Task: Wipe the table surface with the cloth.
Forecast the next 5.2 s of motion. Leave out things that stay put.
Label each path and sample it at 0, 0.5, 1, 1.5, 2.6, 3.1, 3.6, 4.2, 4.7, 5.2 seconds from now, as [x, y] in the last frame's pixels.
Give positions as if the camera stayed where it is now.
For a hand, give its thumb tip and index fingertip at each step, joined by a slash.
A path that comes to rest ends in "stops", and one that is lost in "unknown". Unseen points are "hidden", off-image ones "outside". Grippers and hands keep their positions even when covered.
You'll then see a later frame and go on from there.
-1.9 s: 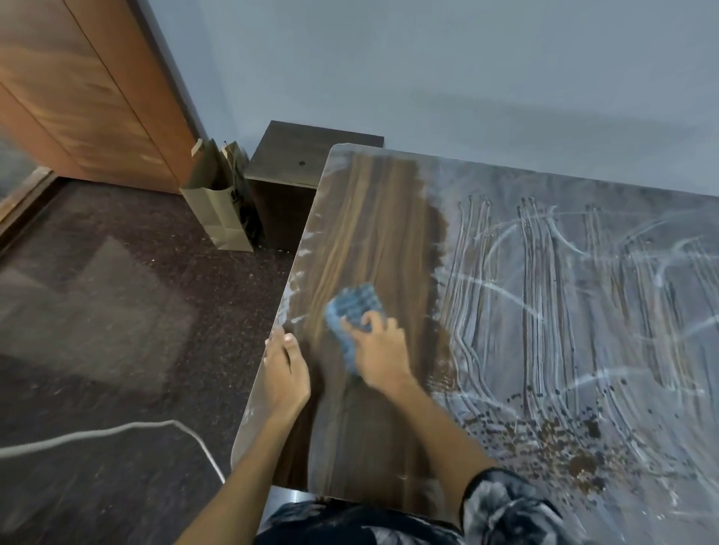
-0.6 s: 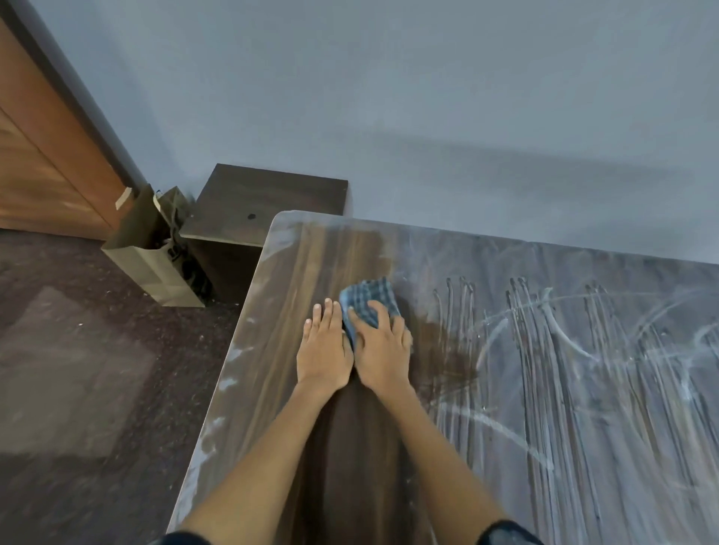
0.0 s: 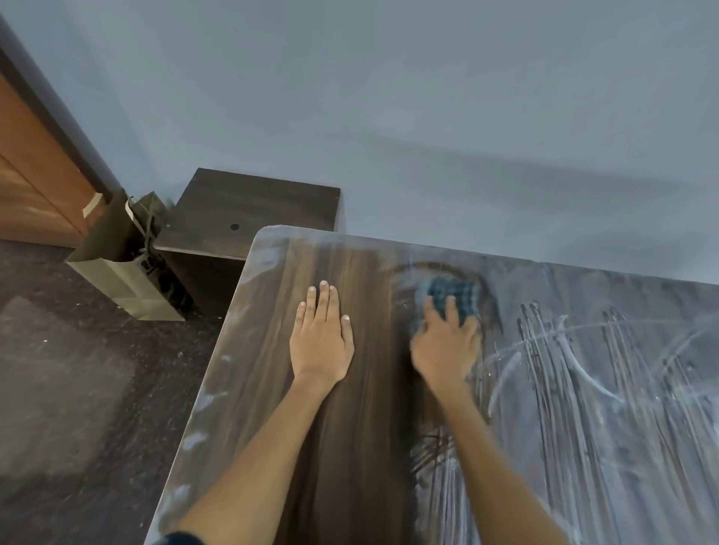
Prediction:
blue checkered cloth: [448, 309] [480, 261] [355, 250] [427, 285] [392, 287] [400, 338] [402, 381] [387, 437] [390, 495] outside
left hand: [342, 311]/[329, 282] [341, 311]/[328, 281] [343, 315]/[329, 284] [343, 315]/[328, 283] [342, 314]/[329, 285] [341, 316]/[327, 286] [342, 330]/[330, 305] [335, 377]/[324, 344] [325, 430]/[318, 392] [319, 482]/[312, 435]
right hand: [427, 321]/[437, 289] [462, 278]/[476, 241] [340, 271]/[337, 238] [385, 290]/[419, 258] [377, 296]/[387, 290] [383, 338]/[389, 307] [380, 385]/[394, 348] [368, 446]/[370, 399] [365, 500]/[371, 443] outside

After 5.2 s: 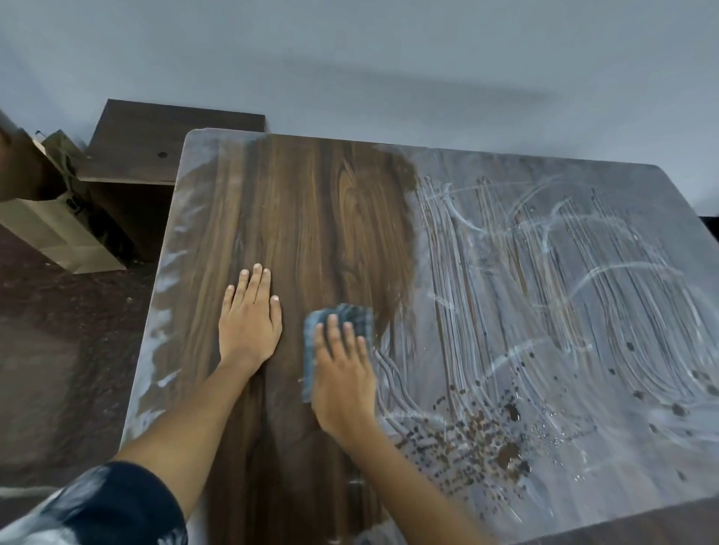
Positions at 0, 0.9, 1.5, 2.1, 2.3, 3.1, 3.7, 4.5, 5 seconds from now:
blue checkered cloth: [337, 348] [379, 346] [409, 363] [404, 380] [447, 424] [424, 458] [427, 475] [449, 520] [439, 515]
left hand: [271, 297]/[262, 271] [270, 345]/[261, 313] [281, 385]/[258, 325] [265, 396]/[253, 351] [262, 398]/[251, 353] [271, 429]/[266, 387] [313, 499]/[270, 423] outside/[273, 470] outside/[274, 530]
right hand: [315, 367]/[326, 315] [368, 346]/[364, 314] [402, 369]/[394, 328] [397, 390]/[385, 345] [438, 433]/[431, 383] [404, 475]/[403, 420] [411, 483]/[410, 432] [422, 532]/[439, 477] [418, 520]/[424, 465]

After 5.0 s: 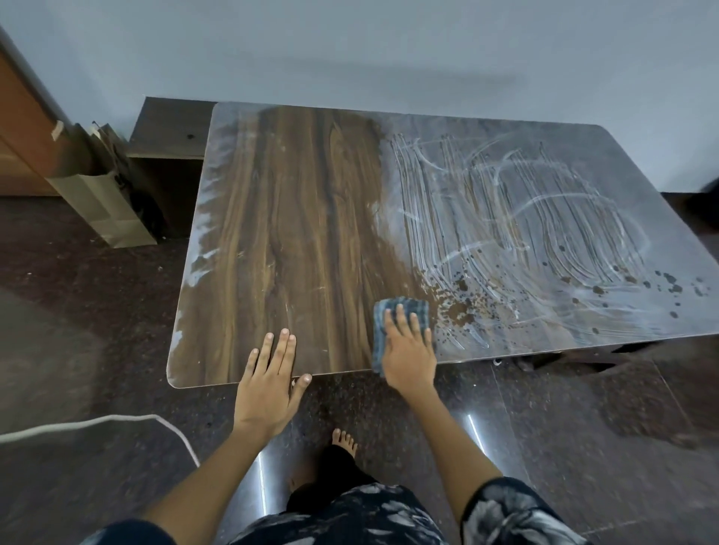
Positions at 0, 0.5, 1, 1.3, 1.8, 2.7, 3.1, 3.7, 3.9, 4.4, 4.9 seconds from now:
blue checkered cloth: [400, 334] [335, 352] [348, 267] [373, 205] [375, 130] [397, 122] [381, 142] [406, 159] [436, 176] [417, 181] [390, 201]
left hand: [307, 368]/[285, 345] [306, 359]/[288, 333] [322, 278]/[286, 270] [339, 235]/[302, 232] [359, 145]/[332, 136] [358, 146]/[332, 136] [356, 150]/[337, 140] [358, 169]/[340, 158] [357, 180]/[341, 169] [351, 209]/[336, 207] [355, 208]/[339, 196]
right hand: [385, 338]/[389, 303] [313, 368]/[307, 336] [336, 270]/[332, 244] [366, 205]/[362, 184] [367, 128]/[367, 112] [390, 117]/[392, 106] [375, 141]/[372, 126] [399, 155]/[400, 140] [428, 172]/[435, 159] [409, 179]/[411, 162] [384, 197]/[381, 178]

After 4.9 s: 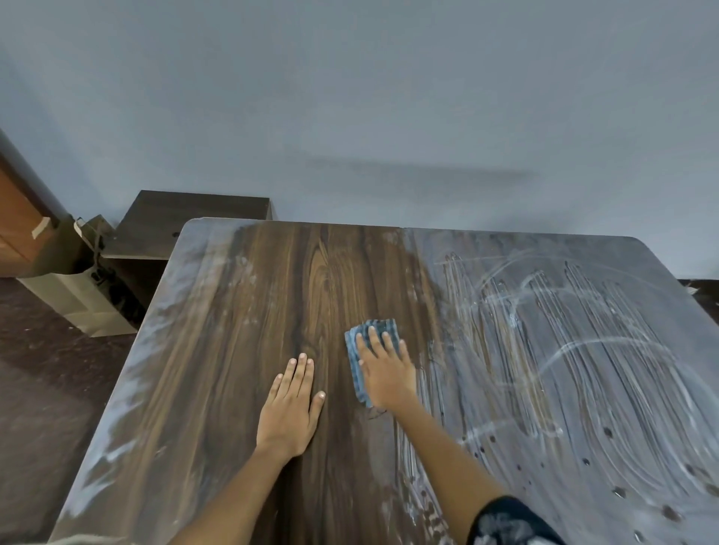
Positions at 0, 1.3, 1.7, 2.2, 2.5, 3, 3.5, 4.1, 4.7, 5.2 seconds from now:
blue checkered cloth: [374, 358] [357, 399] [410, 428] [428, 410] [353, 454] [407, 497] [423, 469] [414, 528] outside outside
left hand: [319, 394]/[307, 356] [322, 392]/[306, 356] [318, 401]/[305, 361] [311, 418]/[302, 374] [310, 421]/[299, 377] [308, 428]/[297, 388] [305, 454]/[289, 417] [314, 536]/[290, 490] outside outside/[307, 504]
right hand: [366, 355]/[365, 326] [341, 424]/[336, 377] [377, 445]/[400, 399] [414, 412]/[422, 377] [340, 496]/[335, 456] [372, 525]/[392, 468] [415, 470]/[404, 437] [404, 532]/[386, 496] outside outside

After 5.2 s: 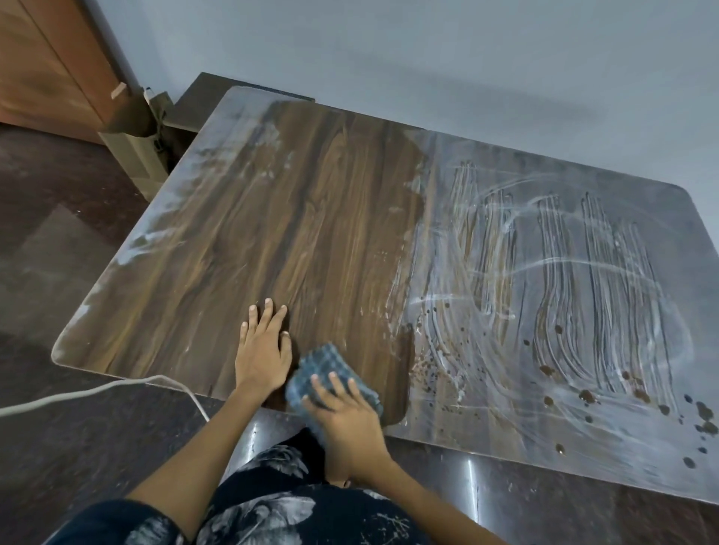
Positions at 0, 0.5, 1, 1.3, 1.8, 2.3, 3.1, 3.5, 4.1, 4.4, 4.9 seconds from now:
blue checkered cloth: [330, 390] [382, 303] [413, 227] [421, 180] [427, 137] [416, 134] [479, 152] [417, 149] [432, 157] [472, 195] [470, 205]
left hand: [282, 330]/[280, 302] [346, 279]/[346, 260] [387, 221]/[383, 202] [397, 176]/[396, 161] [404, 161]/[401, 149] [404, 160]/[399, 145] [402, 163]/[398, 148] [403, 162]/[399, 146] [402, 162]/[398, 147] [400, 169]/[395, 154] [402, 186]/[394, 174]
right hand: [318, 465]/[304, 418] [374, 314]/[367, 301] [406, 225]/[400, 214] [417, 178]/[410, 170] [423, 134]/[418, 127] [411, 142]/[410, 117] [465, 158]/[478, 136] [415, 151]/[406, 136] [428, 165]/[425, 143] [448, 191]/[476, 173] [452, 202]/[474, 186]

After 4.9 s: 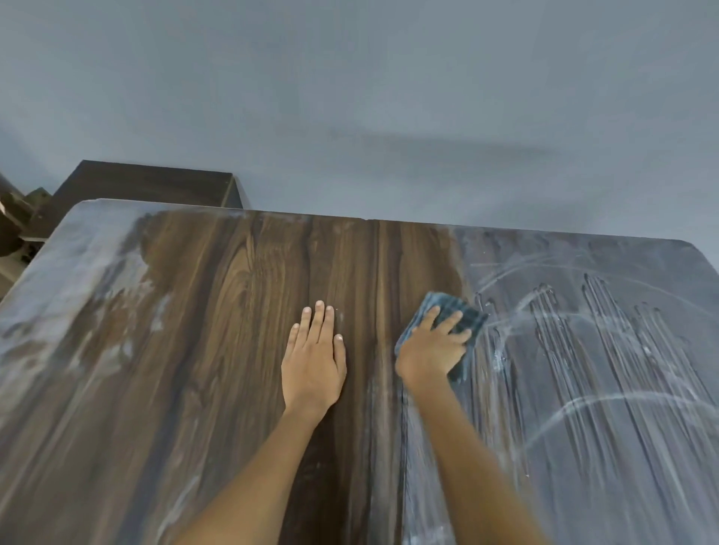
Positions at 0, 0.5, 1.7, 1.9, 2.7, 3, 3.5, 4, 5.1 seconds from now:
blue checkered cloth: [442, 333] [448, 376] [367, 447] [459, 439] outside [460, 507] [442, 505] outside outside
left hand: [336, 336]/[325, 304] [336, 378]/[322, 343] [320, 467]/[311, 409] [319, 496]/[310, 424] [306, 519]/[299, 465] outside/[294, 486] outside/[288, 510] outside/[287, 512] outside
right hand: [416, 331]/[442, 301] [412, 377]/[449, 341] [351, 451]/[347, 402] [438, 440]/[459, 401] outside/[344, 502] [436, 521]/[450, 457] [423, 533]/[427, 457] outside/[376, 507] outside

